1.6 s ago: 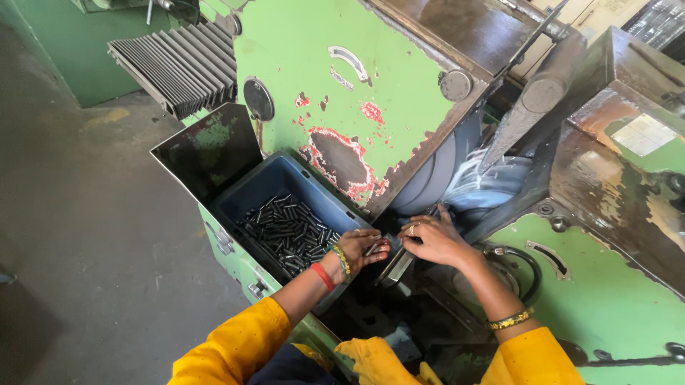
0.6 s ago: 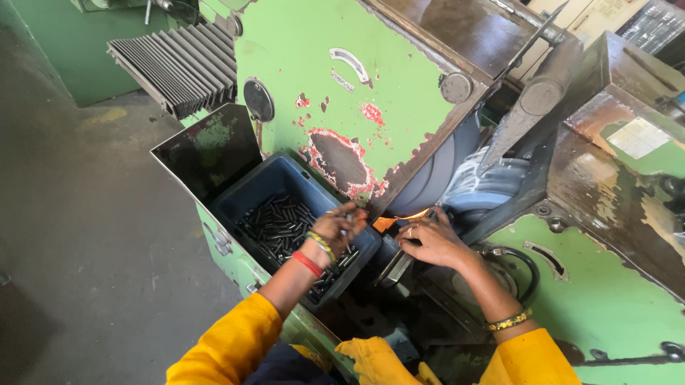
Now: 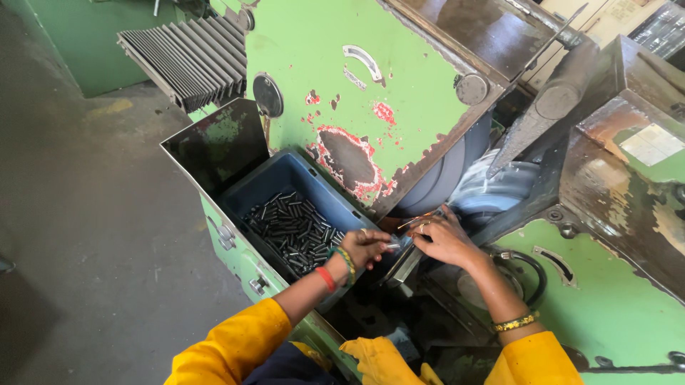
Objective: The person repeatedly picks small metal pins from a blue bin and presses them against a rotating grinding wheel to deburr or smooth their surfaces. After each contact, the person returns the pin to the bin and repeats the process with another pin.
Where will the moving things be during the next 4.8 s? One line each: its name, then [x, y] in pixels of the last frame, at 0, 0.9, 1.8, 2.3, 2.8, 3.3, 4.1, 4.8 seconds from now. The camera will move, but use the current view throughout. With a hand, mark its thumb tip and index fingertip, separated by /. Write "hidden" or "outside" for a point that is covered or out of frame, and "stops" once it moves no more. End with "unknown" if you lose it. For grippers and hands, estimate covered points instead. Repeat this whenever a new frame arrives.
handful of small metal pins: [387, 245] [341, 229] [364, 205] hidden hidden hidden hidden hidden
handful of small metal pins: hidden hidden hidden hidden hidden hidden [329, 239] [323, 213]
left hand: [384, 246]/[388, 239] [340, 226]/[344, 217] [372, 208]/[377, 206] [345, 261]/[337, 237] [345, 258]/[336, 234] [333, 250]/[336, 234] [329, 253]/[335, 234] [329, 212]/[330, 211]
right hand: [416, 239]/[411, 235] [409, 247]/[407, 241] [407, 248]/[408, 240] [411, 245]/[409, 239] [405, 249]/[402, 243] [406, 249]/[404, 244] [408, 246]/[405, 242] [417, 241]/[414, 235]

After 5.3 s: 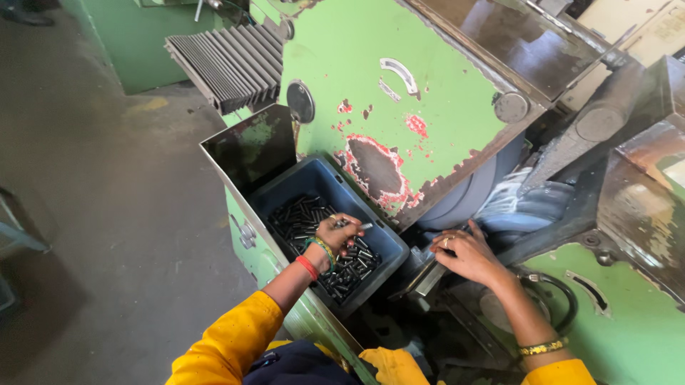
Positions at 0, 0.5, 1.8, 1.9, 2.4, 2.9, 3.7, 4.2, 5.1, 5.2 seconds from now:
handful of small metal pins: [351, 227] [410, 259] [397, 265] [407, 265] [397, 254] [386, 252] [412, 260] [356, 221] [409, 260] [394, 256]
left hand: [358, 228]/[358, 224] [425, 269]/[424, 266] [411, 261]/[413, 261] [423, 270]/[420, 263] [402, 241]/[410, 243] [394, 244]/[401, 241] [420, 241]/[421, 259] [355, 209]/[365, 205] [411, 257]/[420, 251] [395, 261]/[406, 243]
right hand: [438, 256]/[434, 251] [438, 251]/[435, 245] [436, 255]/[432, 250] [436, 255]/[432, 247] [429, 267]/[426, 257] [434, 259]/[429, 252] [428, 260]/[427, 247] [427, 267]/[428, 256] stops

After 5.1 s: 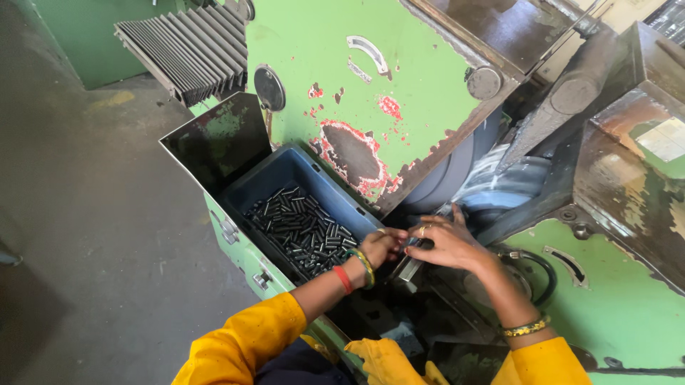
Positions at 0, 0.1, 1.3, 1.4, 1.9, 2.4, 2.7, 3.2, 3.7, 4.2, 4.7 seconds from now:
handful of small metal pins: [395, 244] [380, 240] [393, 228] hidden hidden hidden hidden hidden hidden hidden hidden
handful of small metal pins: hidden hidden hidden hidden hidden hidden hidden hidden [299, 201] [306, 209] [325, 213]
left hand: [396, 240]/[405, 234] [381, 245]/[391, 227] [393, 231]/[405, 225] [374, 211]/[384, 205] [341, 245]/[324, 225] [328, 216]/[301, 182] [321, 214]/[299, 186] [311, 207]/[298, 187] [316, 202]/[312, 196] [315, 210]/[314, 211] [325, 203]/[335, 217]
right hand: [411, 252]/[411, 237] [412, 254]/[411, 242] [413, 253]/[414, 241] [415, 250]/[414, 241] [423, 242]/[418, 235] [411, 245]/[406, 240] [408, 247]/[404, 243] [404, 249]/[401, 244] [404, 246]/[402, 244] [407, 237]/[405, 234] [415, 236]/[413, 231]

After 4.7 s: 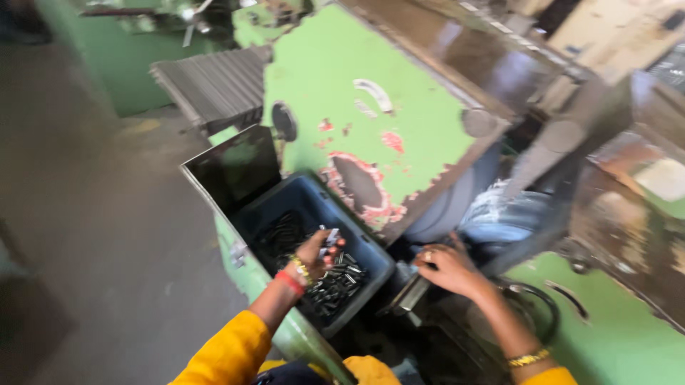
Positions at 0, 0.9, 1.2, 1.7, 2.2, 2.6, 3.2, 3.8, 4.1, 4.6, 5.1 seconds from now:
handful of small metal pins: [331, 241] [384, 271] [404, 282] [404, 268] [395, 272] [406, 275] [364, 254] [398, 277] [404, 275] [353, 263] [392, 262]
left hand: [331, 230]/[340, 244] [385, 263]/[393, 265] [413, 284]/[409, 283] [410, 257]/[415, 263] [399, 267]/[402, 265] [417, 276]/[418, 281] [364, 242]/[376, 243] [414, 285]/[414, 280] [413, 264]/[416, 270] [355, 256]/[357, 244] [396, 268]/[400, 252]
right hand: [419, 268]/[417, 263] [429, 269]/[427, 265] [429, 269]/[427, 264] [418, 286]/[420, 257] [424, 279]/[426, 263] [426, 272]/[422, 260] [421, 279]/[421, 267] [428, 269]/[427, 263] [419, 284]/[418, 268] [426, 275]/[422, 269] [428, 269]/[425, 263]

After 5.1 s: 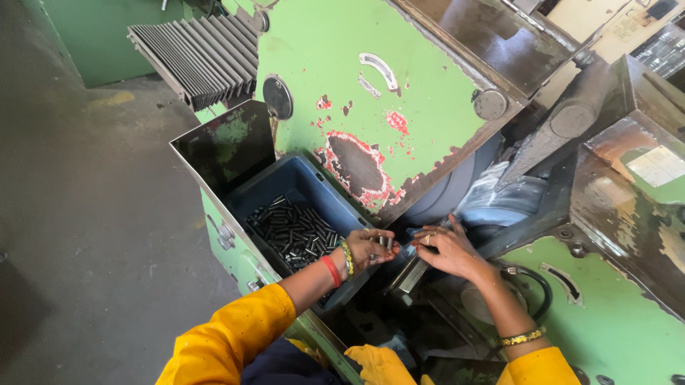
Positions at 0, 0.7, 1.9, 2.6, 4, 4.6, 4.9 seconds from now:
handful of small metal pins: [384, 244] [398, 249] [395, 255] [394, 256] [392, 254] [362, 248] [389, 257]
left hand: [389, 250]/[392, 234] [409, 253]/[410, 253] [408, 258]/[402, 257] [402, 259]/[408, 257] [400, 260]/[403, 253] [364, 244]/[365, 233] [389, 254]/[392, 246]

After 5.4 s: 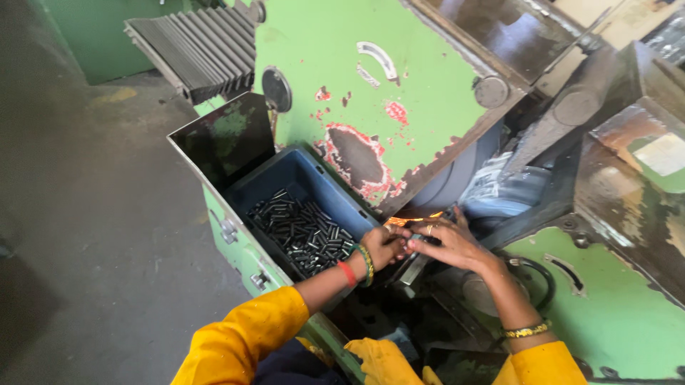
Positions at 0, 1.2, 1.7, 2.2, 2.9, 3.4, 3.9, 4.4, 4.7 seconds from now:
handful of small metal pins: hidden hidden hidden [297, 209] [317, 211] [358, 230] [403, 238] [383, 243] [369, 239]
left hand: [404, 244]/[411, 236] [319, 224]/[301, 201] [303, 213]/[299, 192] [309, 209]/[305, 204] [314, 192]/[324, 200] [365, 230]/[370, 228] [414, 252]/[413, 245] [382, 227]/[392, 231] [366, 223]/[378, 225]

